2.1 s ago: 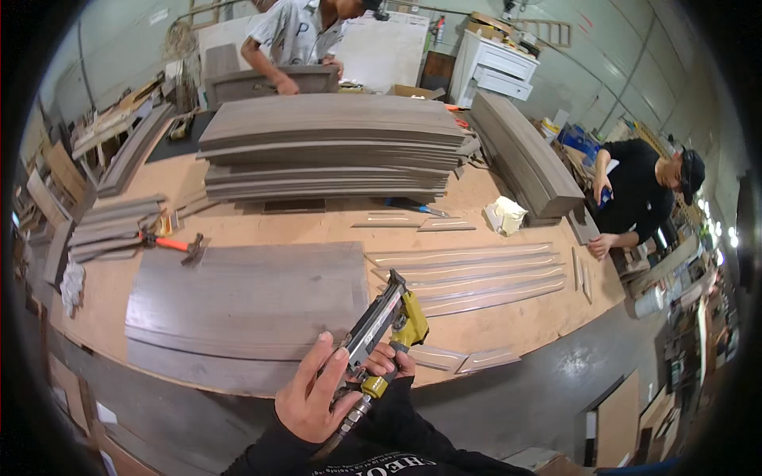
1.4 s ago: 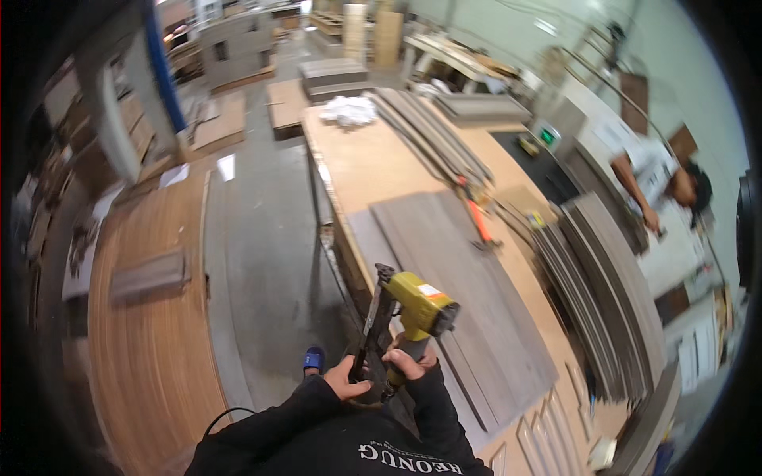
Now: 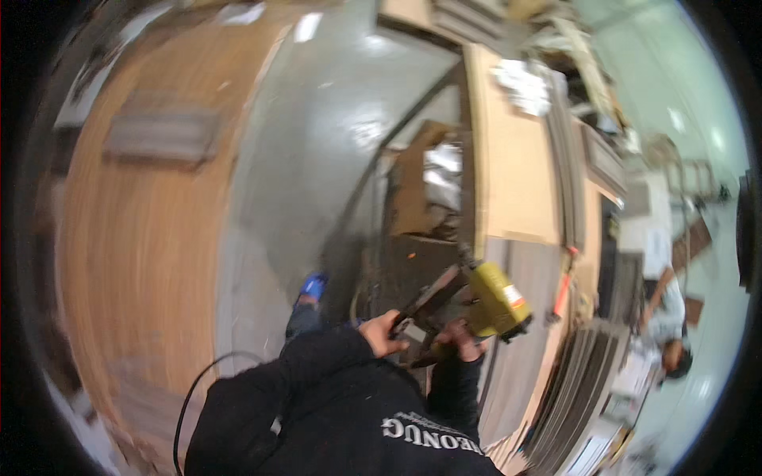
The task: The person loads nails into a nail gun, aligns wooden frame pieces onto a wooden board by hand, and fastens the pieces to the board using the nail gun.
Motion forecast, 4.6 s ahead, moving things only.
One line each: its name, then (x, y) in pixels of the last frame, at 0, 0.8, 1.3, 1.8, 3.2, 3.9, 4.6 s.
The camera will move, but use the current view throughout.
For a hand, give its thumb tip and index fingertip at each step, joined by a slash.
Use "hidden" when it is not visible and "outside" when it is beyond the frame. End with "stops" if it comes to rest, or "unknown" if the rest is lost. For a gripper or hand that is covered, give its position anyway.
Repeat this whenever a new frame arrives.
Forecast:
yellow pneumatic nail gun: (470, 312) (575, 354) (579, 359) (597, 340) (587, 364) (594, 359) (572, 356)
copper-coloured nail strip: hidden hidden hidden (617, 324) (611, 350) (604, 342) (591, 338)
left hand: (406, 348)/(403, 318) (597, 254)/(595, 251) (584, 241)/(581, 237) (619, 324)/(618, 321) (612, 346)/(612, 345) (602, 335)/(604, 335) (575, 256)/(559, 278)
right hand: (450, 327)/(460, 312) (572, 363)/(569, 363) (577, 366)/(575, 365) (595, 354)/(592, 350) (582, 379)/(578, 374) (584, 372)/(578, 370) (576, 373)/(570, 371)

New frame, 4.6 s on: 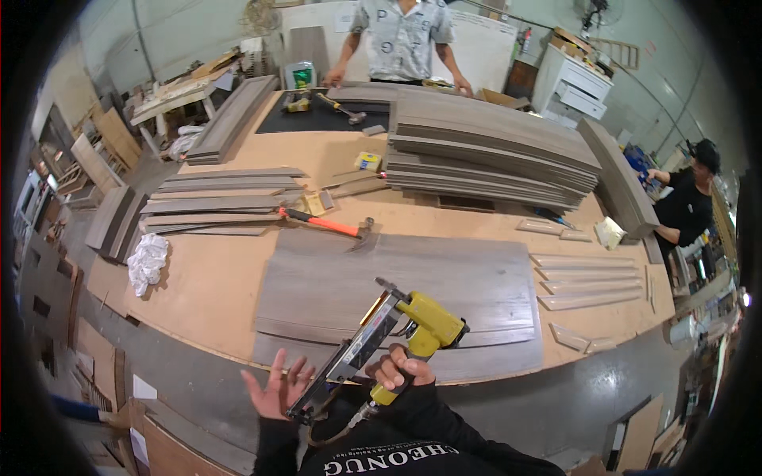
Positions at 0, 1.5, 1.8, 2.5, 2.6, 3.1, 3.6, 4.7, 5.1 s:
yellow pneumatic nail gun: (396, 339) (414, 344) (593, 275) (583, 273) (583, 273) (575, 256) (572, 249) (532, 245) (520, 246)
left hand: (242, 371)/(286, 351) (414, 370)/(409, 342) (596, 282)/(589, 274) (587, 279)/(579, 272) (587, 280)/(579, 272) (578, 260)/(572, 256) (575, 253)/(569, 250) (536, 251)/(530, 246) (524, 251)/(518, 246)
right hand: (412, 363)/(407, 368) (553, 320)/(557, 313) (567, 305)/(566, 300) (573, 298)/(570, 294) (572, 298)/(570, 294) (573, 300)/(569, 295) (573, 298)/(570, 294) (569, 303)/(566, 297) (565, 302)/(562, 297)

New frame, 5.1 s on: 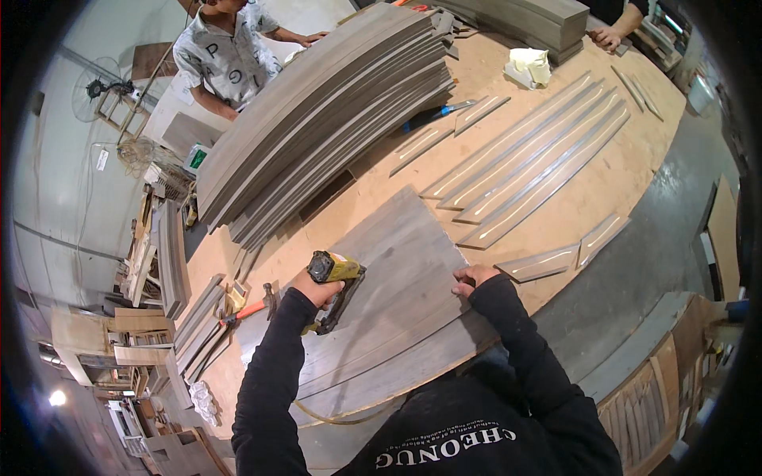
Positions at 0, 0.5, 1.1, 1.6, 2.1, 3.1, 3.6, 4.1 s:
yellow pneumatic nail gun: (336, 281) (314, 299) (299, 316) (278, 342) (269, 344) (242, 367) (254, 354) (246, 360)
left hand: (341, 286)/(336, 280) (315, 307)/(310, 302) (295, 325)/(293, 321) (271, 351)/(268, 346) (255, 356)/(253, 353) (225, 377)/(224, 374) (233, 367)/(233, 366) (224, 375)/(224, 374)
right hand: (458, 289)/(460, 275) (455, 294)/(458, 278) (450, 297)/(455, 281) (413, 303)/(419, 281) (290, 339)/(290, 327) (281, 348)/(282, 335) stops

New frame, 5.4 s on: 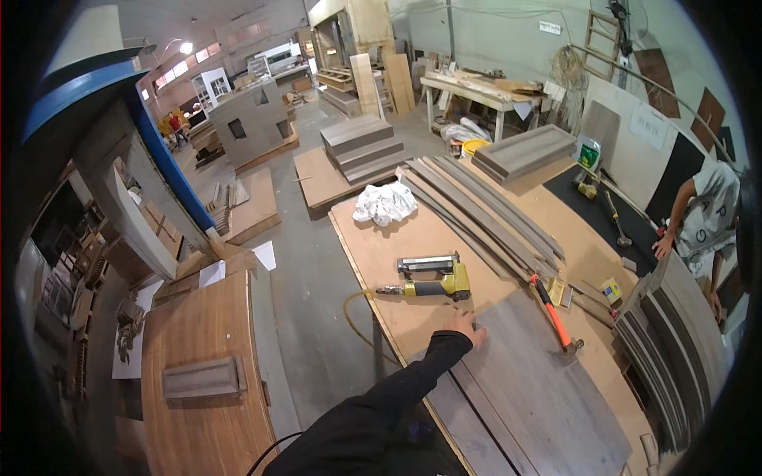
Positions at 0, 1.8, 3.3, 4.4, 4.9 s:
long grey wooden board: (524, 411) (498, 411) (544, 402) (549, 405) (543, 400)
orange-handled claw hammer: (555, 319) (555, 319) (621, 414) (576, 349) (576, 349)
left hand: (481, 329)/(471, 317) (489, 284)/(485, 282) unknown
right hand: (591, 360)/(606, 353) outside/(620, 475) outside outside (635, 473)/outside

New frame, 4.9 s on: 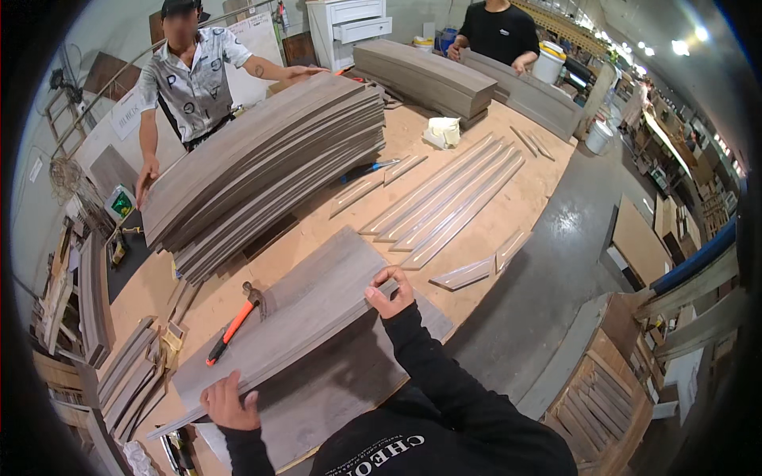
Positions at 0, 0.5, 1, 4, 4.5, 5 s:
long grey wooden board: (298, 351) (241, 394) (294, 432) hidden hidden hidden
long grey wooden board: hidden hidden hidden (88, 375) (88, 375) (215, 149)
left hand: (256, 393)/(234, 379) (141, 427)/(131, 429) outside outside (234, 410)/(231, 404) (171, 225)/(167, 214)
right hand: (365, 291)/(378, 281) (378, 307)/(396, 278) (380, 331)/(385, 303) outside (426, 458)/(425, 447) (429, 435)/(436, 426)

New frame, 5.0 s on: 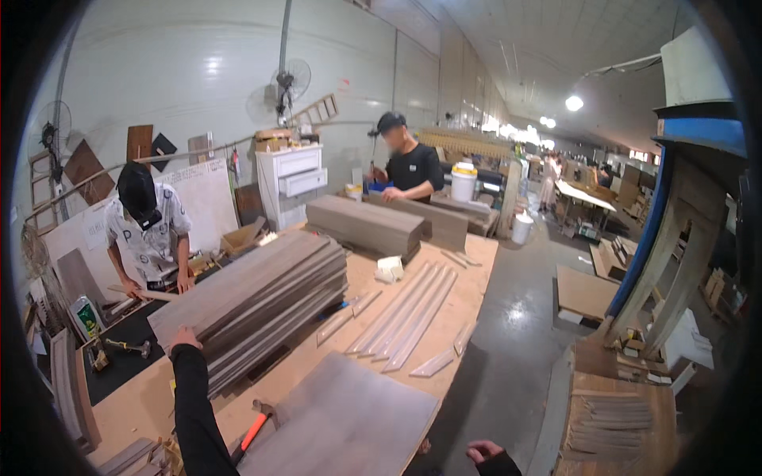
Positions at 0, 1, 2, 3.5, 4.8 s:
long grey wooden board: (240, 283) (249, 284) (343, 463) (362, 451) (362, 451)
short mitred wooden frame piece: (433, 364) (433, 364) (433, 364) (426, 342) (415, 374)
left hand: (192, 344)/(186, 334) (194, 346)/(191, 345) outside (426, 355)/(416, 339) (409, 366)/(409, 365)
right hand: (464, 452)/(465, 445) (396, 451)/(389, 447) (400, 444)/(399, 458) (440, 338)/(416, 345) (431, 374)/(429, 376)

